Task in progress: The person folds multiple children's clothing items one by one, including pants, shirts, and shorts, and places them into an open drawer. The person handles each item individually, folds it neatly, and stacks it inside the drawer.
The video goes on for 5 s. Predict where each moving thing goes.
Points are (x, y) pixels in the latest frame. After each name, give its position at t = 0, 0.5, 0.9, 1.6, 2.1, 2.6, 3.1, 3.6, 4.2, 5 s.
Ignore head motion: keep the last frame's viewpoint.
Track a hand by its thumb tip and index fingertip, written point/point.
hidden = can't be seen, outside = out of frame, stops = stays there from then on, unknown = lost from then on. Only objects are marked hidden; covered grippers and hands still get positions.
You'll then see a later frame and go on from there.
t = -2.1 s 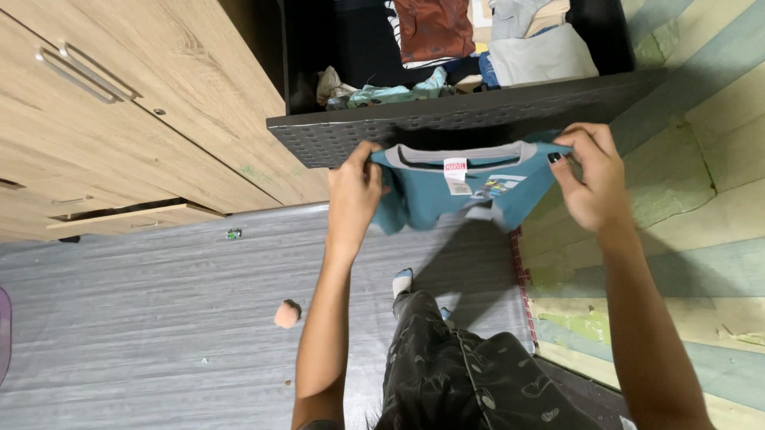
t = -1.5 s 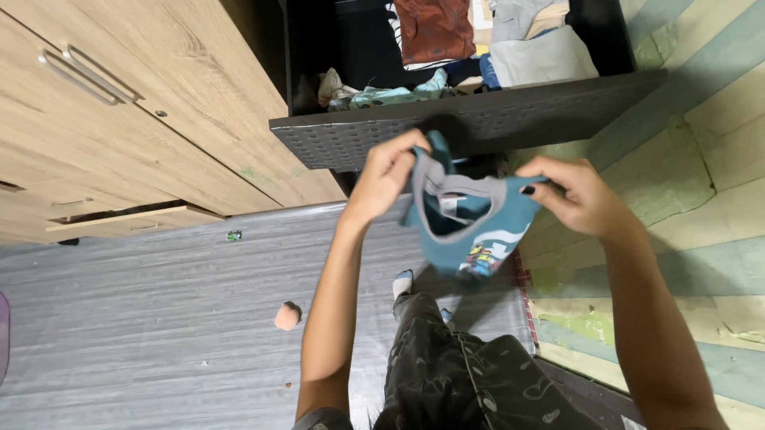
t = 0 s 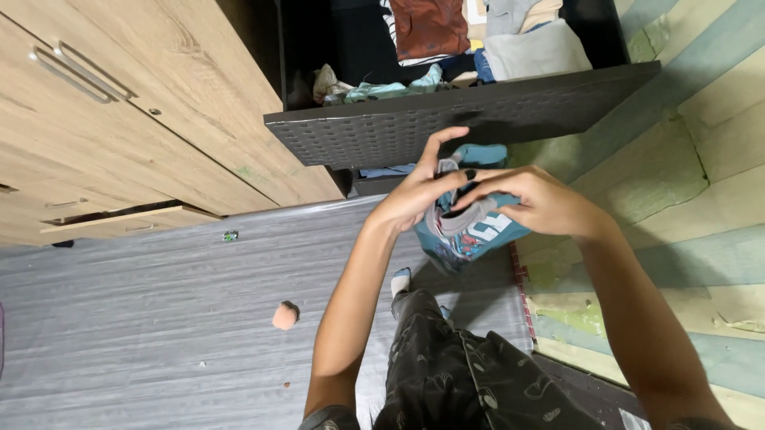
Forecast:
teal Marvel shirt: (469, 221) (467, 237) (475, 232) (467, 224) (473, 202) (480, 214) (474, 200) (475, 178) (484, 163) (457, 210)
left hand: (463, 175)/(464, 129) (460, 192)/(468, 136) (441, 217)/(456, 177) (451, 219)/(465, 171) (442, 154)/(475, 171) (466, 174)/(488, 189) (448, 169)/(446, 145) (436, 163)/(442, 162) (422, 204)/(431, 216) (413, 206)/(427, 214)
right hand: (501, 204)/(456, 201) (483, 196)/(481, 167) (489, 199)/(490, 173) (510, 146)/(497, 162) (524, 132)/(518, 123) (506, 174)/(488, 182) (506, 157)/(489, 162) (512, 135)/(497, 143) (493, 158)/(494, 157) (479, 178)/(477, 187)

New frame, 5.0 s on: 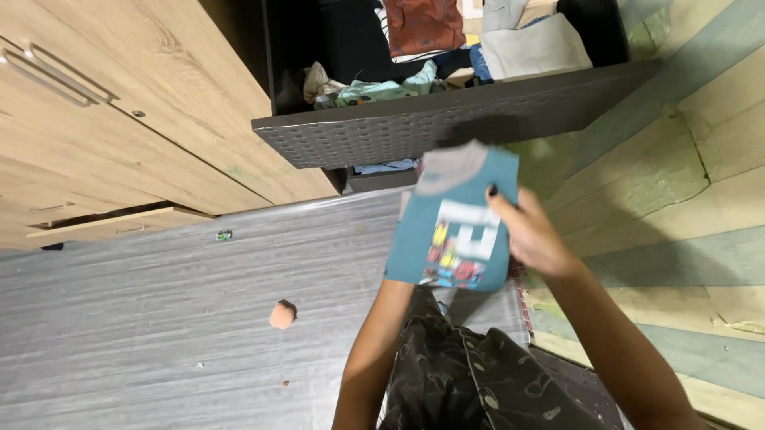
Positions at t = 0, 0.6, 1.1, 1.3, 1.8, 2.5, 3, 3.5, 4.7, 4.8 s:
teal Marvel shirt: (457, 220) (463, 224) (467, 228) (469, 233) (464, 231) (486, 191) (442, 52) (422, 28) stops
left hand: (411, 214)/(425, 220) (413, 229)/(426, 231) (451, 220)/(459, 222) (455, 225)/(463, 226) (445, 226)/(457, 228) (451, 179)/(448, 159) (404, 28)/(405, 50) (391, 11)/(392, 25) (434, 41)/outside (432, 38)/outside
right hand: (480, 190)/(478, 198) (478, 205)/(480, 199) (491, 196)/(497, 187) (487, 199)/(495, 189) (499, 204)/(510, 185) (540, 157)/(552, 116) (458, 27)/(457, 28) (439, 5)/outside (454, 16)/(445, 1) (451, 27)/outside

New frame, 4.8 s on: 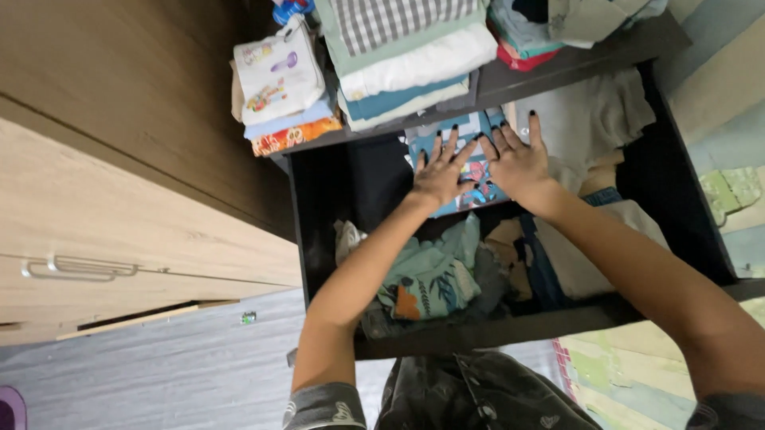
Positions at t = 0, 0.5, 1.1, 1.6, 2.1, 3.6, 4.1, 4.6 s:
light blue printed T-shirt: (430, 275) (427, 283) (435, 281) (526, 374) outside outside outside outside
left hand: (475, 185)/(475, 142) (429, 256)/(429, 232) (425, 298)/(426, 252) (505, 348)/(510, 327) outside/(503, 392) outside outside outside
right hand: (494, 168)/(486, 139) (460, 257)/(459, 244) (449, 264)/(435, 255) (622, 378)/(530, 279) (642, 339)/(596, 310) (579, 427)/(563, 402) outside outside

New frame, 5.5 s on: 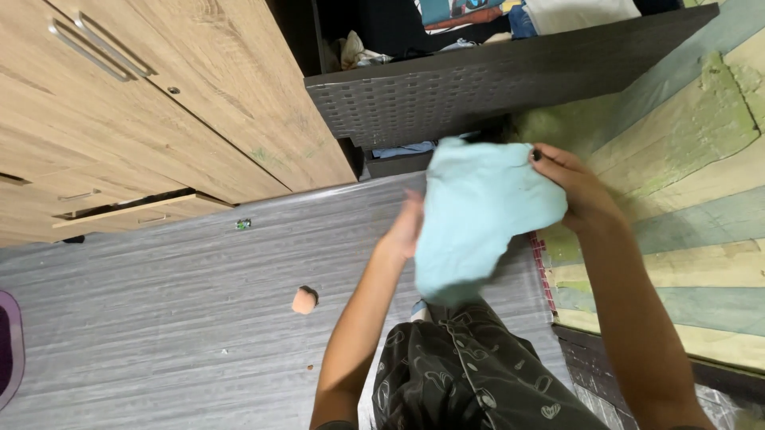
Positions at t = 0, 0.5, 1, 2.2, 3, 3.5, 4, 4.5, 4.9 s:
light blue printed T-shirt: (478, 215) (460, 209) (480, 218) (445, 248) (490, 216) (513, 162) (569, 72) outside outside
left hand: (432, 188)/(464, 196) (458, 186)/(475, 195) (475, 210)/(476, 193) (425, 197)/(450, 198) (480, 234)/(474, 202) (494, 180)/(487, 147) (542, 107)/(555, 61) (516, 52)/outside outside
right hand: (534, 156)/(518, 158) (524, 182)/(519, 158) (498, 195)/(492, 189) (473, 300)/(452, 294) (527, 189)/(532, 183) (550, 142)/(557, 129) (590, 68)/(584, 60) (546, 41)/outside outside

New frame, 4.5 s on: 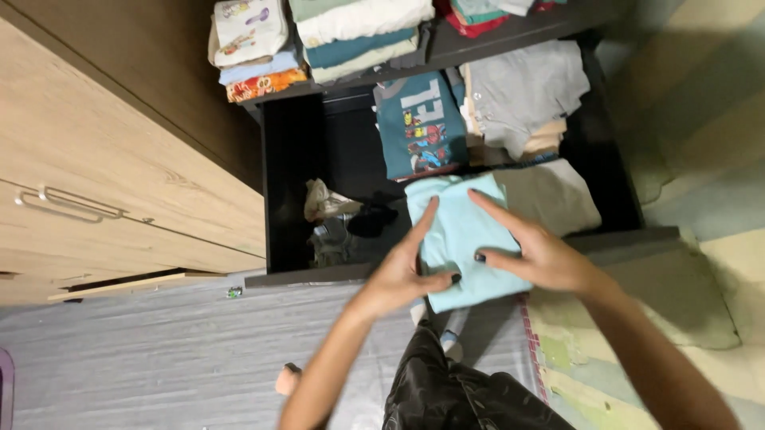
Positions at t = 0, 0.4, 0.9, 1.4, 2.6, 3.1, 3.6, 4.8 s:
light blue printed T-shirt: (469, 241) (429, 120) (429, 114) (423, 104) stops
ripped denim shorts: (353, 242) (353, 242) (353, 242) (353, 242) (353, 242) (381, 223) (337, 181) (314, 127)
small black sock: (371, 222) (371, 222) (371, 222) (371, 222) (415, 179) hidden hidden hidden
left hand: (450, 275)/(435, 195) (412, 158)/(406, 91) (422, 133)/(406, 87) (371, 163)/(373, 140) (401, 176)/(405, 170) (350, 242)/(338, 211) (354, 157)/(366, 141) (315, 119)/(315, 104)
right hand: (484, 258)/(473, 196) (448, 129)/(434, 97) (450, 104)/(440, 86) (404, 169)/(393, 151) (418, 189)/(398, 170) (457, 217)/(464, 211) (400, 200)/(398, 186) (448, 125)/(455, 29)

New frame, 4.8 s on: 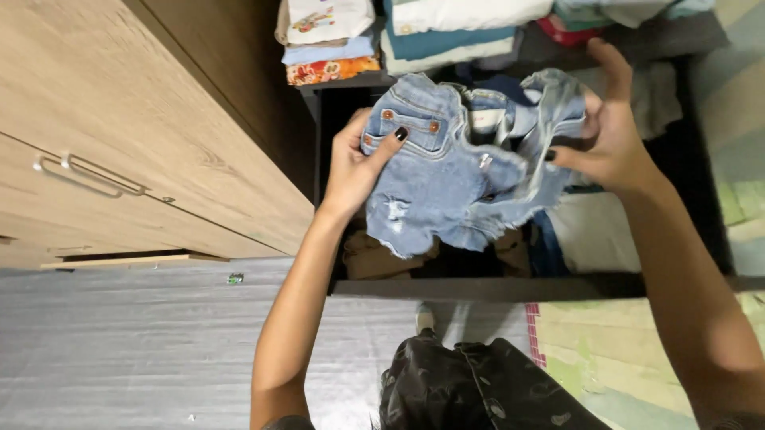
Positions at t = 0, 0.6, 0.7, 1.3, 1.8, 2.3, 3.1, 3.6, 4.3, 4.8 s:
ripped denim shorts: (466, 165) (600, 316) (617, 371) (530, 398) (506, 407) (525, 353) (528, 309) (520, 313) (519, 307) (518, 306)
left hand: (404, 134)/(403, 116) (487, 323)/(470, 309) (474, 348)/(452, 344) (459, 390)/(456, 329) (449, 384)/(476, 329) (432, 338)/(442, 280) (433, 342)/(428, 344) (458, 373)/(440, 387) (465, 366)/(462, 346) (476, 382)/(467, 375)
right hand: (552, 158)/(582, 52) (713, 282)/outside (754, 304)/outside (614, 341)/(619, 313) outside/(587, 324) (568, 293)/(580, 280) (557, 244)/(564, 239) (557, 244)/(569, 244) (556, 241)/(568, 242) (554, 239)/(562, 236)

